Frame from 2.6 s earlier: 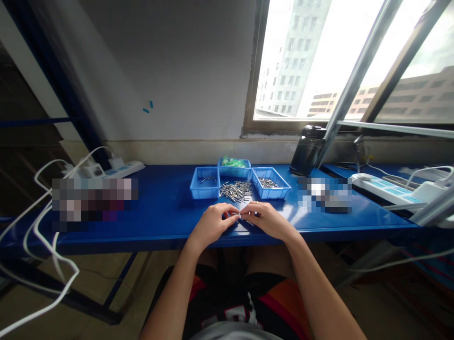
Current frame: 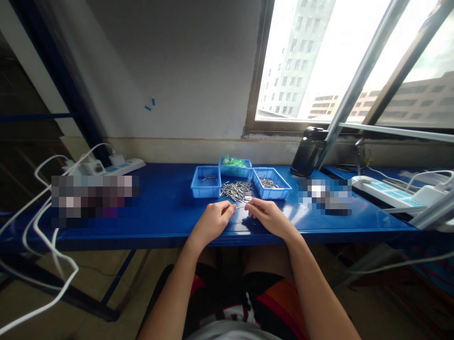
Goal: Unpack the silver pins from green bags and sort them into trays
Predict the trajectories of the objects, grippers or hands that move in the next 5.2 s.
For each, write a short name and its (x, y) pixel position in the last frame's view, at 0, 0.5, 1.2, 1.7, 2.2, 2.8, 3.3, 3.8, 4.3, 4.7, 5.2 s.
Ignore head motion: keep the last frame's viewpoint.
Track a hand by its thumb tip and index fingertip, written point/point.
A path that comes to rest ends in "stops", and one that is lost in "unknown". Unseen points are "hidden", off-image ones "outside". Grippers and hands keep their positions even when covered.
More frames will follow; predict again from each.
left hand: (236, 205)/(235, 218) (235, 207)/(236, 217) (235, 213)/(236, 217) (236, 211)/(237, 217) (235, 204)/(234, 218) (240, 213)/(241, 215) (241, 214)/(238, 219) (238, 210)/(237, 218) (235, 211)/(236, 215) (236, 206)/(234, 216) (235, 205)/(233, 218)
right hand: (246, 206)/(249, 215) (247, 206)/(248, 215) (246, 209)/(245, 211) (246, 209)/(245, 212) (244, 212)/(244, 216) (242, 215)/(241, 218) (244, 213)/(241, 216) (246, 208)/(246, 214) (245, 211)/(247, 212) (247, 206)/(248, 214) (247, 206)/(250, 217)

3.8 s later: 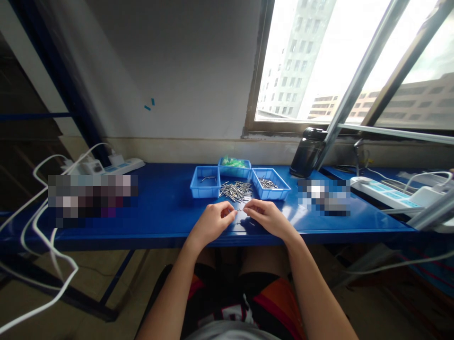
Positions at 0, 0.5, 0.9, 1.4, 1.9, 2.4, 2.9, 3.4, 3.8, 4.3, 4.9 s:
left hand: (237, 211)/(236, 218) (234, 212)/(235, 216) (235, 207)/(233, 217) (235, 206)/(232, 218) (233, 210)/(234, 214) (233, 211)/(235, 214) (234, 206)/(234, 217) (241, 213)/(243, 212) (241, 214)/(244, 213) (237, 213)/(237, 217) (237, 209)/(236, 216)

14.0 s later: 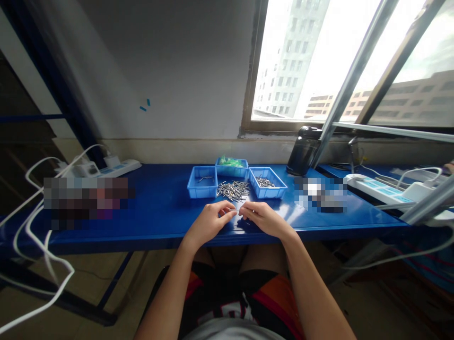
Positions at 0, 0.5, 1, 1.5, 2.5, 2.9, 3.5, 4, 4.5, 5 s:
left hand: (238, 211)/(239, 214) (238, 214)/(236, 219) (235, 211)/(234, 218) (233, 210)/(233, 215) (232, 204)/(230, 219) (232, 208)/(233, 213) (232, 210)/(233, 213) (234, 207)/(235, 214) (237, 215)/(240, 216) (232, 214)/(234, 215)

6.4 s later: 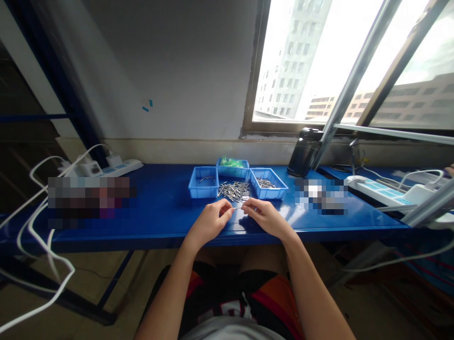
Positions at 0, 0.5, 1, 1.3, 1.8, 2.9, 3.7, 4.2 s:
silver pin: (238, 208) (237, 210) (238, 208) (238, 208) (238, 210) (266, 180) hidden hidden
silver pin: hidden hidden hidden hidden hidden hidden (230, 195) (234, 208)
left hand: (234, 208)/(235, 215) (231, 212)/(234, 214) (233, 206)/(232, 218) (233, 205)/(229, 219) (236, 207)/(236, 216) (231, 207)/(233, 212) (224, 203)/(225, 209) (230, 209)/(232, 212)
right hand: (244, 207)/(243, 213) (243, 211)/(242, 213) (244, 207)/(246, 217) (243, 208)/(246, 218) (242, 211)/(242, 217) (269, 178)/(268, 178) (232, 196)/(235, 200) (241, 207)/(239, 211)

